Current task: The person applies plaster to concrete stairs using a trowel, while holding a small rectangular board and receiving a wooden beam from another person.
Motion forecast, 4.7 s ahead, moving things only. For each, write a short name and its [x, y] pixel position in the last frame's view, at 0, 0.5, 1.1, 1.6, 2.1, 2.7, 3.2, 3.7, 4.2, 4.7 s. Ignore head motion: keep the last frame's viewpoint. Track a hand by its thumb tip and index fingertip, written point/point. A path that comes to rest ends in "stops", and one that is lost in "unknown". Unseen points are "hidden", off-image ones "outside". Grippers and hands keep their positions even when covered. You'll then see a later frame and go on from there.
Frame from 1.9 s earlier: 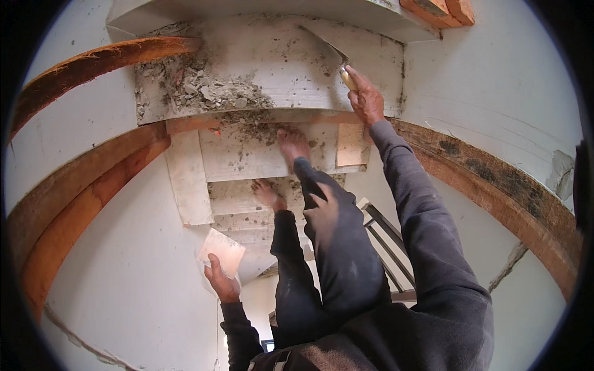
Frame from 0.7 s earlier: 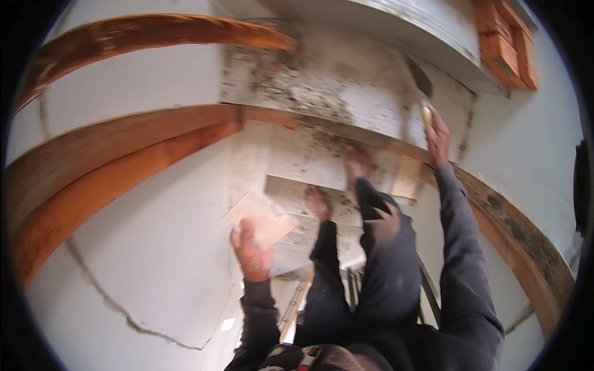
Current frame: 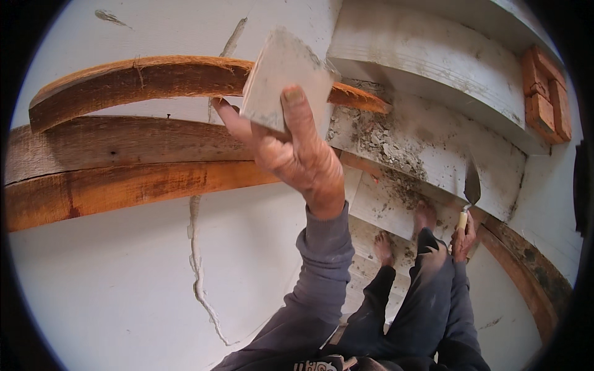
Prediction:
metal trowel with pale handle: [470, 197] [465, 199] [465, 200] [466, 200] [492, 186] [469, 181] [426, 176] [516, 191] [467, 153] [460, 146]
small square tile: [287, 83] [256, 56] [267, 85] [249, 84] [243, 85] [168, 238] [293, 267] [329, 296] [325, 312] [331, 319]
orange-brown wooden plank: [190, 76] [220, 77] [263, 78] [290, 82] [295, 91] [258, 196] [234, 234] [330, 280] [327, 295] [333, 302]
left hand: [293, 94]/[247, 85] [269, 52]/[247, 60] [291, 84]/[206, 94] [278, 83]/[220, 78] [250, 96]/[237, 77] [165, 254]/[156, 183] [299, 274]/[291, 254] [330, 300]/[328, 287] [326, 313]/[324, 305] [330, 320]/[328, 312]
right hand: [460, 229]/[467, 211] [457, 233]/[463, 215] [456, 236]/[462, 218] [457, 237]/[463, 219] [479, 217]/[490, 201] [462, 215]/[469, 195] [440, 211]/[439, 189] [498, 209]/[510, 200] [461, 188]/[469, 166] [460, 181]/[460, 157]

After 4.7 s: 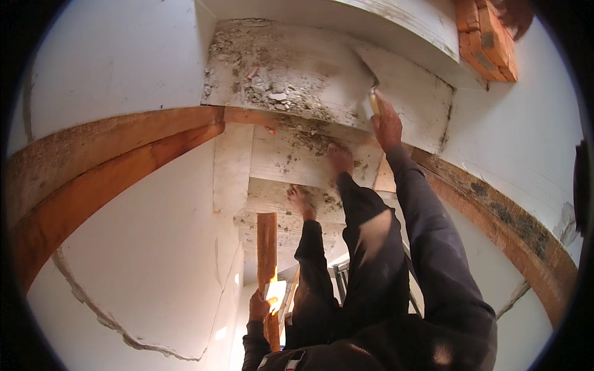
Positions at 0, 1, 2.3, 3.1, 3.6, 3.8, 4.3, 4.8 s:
metal trowel with pale handle: [371, 79] [281, 33] [261, 60] [269, 53] [286, 53] [280, 59] [238, 59] [241, 64]
small square tile: [276, 296] [294, 304] [302, 307] [302, 305] [300, 305] [300, 305] [302, 305] hidden
orange-brown wooden plank: [268, 278] [282, 285] [287, 292] [285, 289] [284, 289] [283, 289] [285, 290] hidden
left hand: [275, 298]/[269, 290] [296, 304]/[289, 302] [303, 308]/[298, 305] stops
right hand: [375, 117]/[374, 91] [313, 56]/[296, 42] [306, 61]/[281, 52] [313, 47]/[287, 41] [319, 64]/[297, 54] [321, 65]/[294, 56] [281, 41]/[253, 46] [283, 39]/[257, 45]

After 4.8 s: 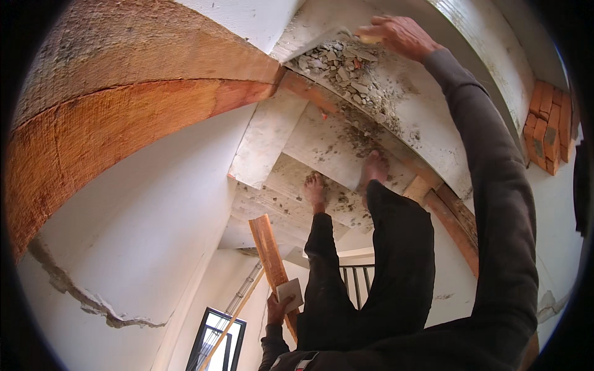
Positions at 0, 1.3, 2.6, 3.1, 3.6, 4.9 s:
metal trowel with pale handle: [332, 35] [408, 30] [373, 49] [404, 85] [403, 94] [395, 168]
small square tile: hidden [284, 292] [274, 290] [272, 290] [270, 288] [263, 281]
orange-brown wooden plank: hidden [271, 270] [262, 268] [258, 266] [254, 264] [250, 258]
right hand: [386, 34]/[358, 25] [429, 71]/[419, 49] [400, 86]/[388, 65] [422, 120]/[416, 97] [425, 131]/[420, 110] [403, 200]/[406, 180]

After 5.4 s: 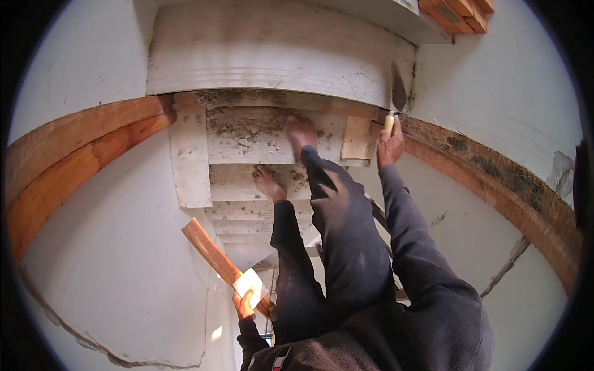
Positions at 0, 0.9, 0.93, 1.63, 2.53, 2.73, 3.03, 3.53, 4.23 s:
metal trowel with pale handle: [397, 100] [362, 107] [368, 108] [287, 107] [333, 48] [302, 96] [298, 51] [313, 102] [344, 127]
right hand: [385, 132]/[397, 115] [361, 150]/[369, 129] [364, 150]/[373, 129] [324, 144]/[319, 116] [360, 81]/[350, 61] [338, 116]/[321, 96] [329, 88]/[317, 68] [342, 135]/[337, 114] [360, 157]/[361, 144]

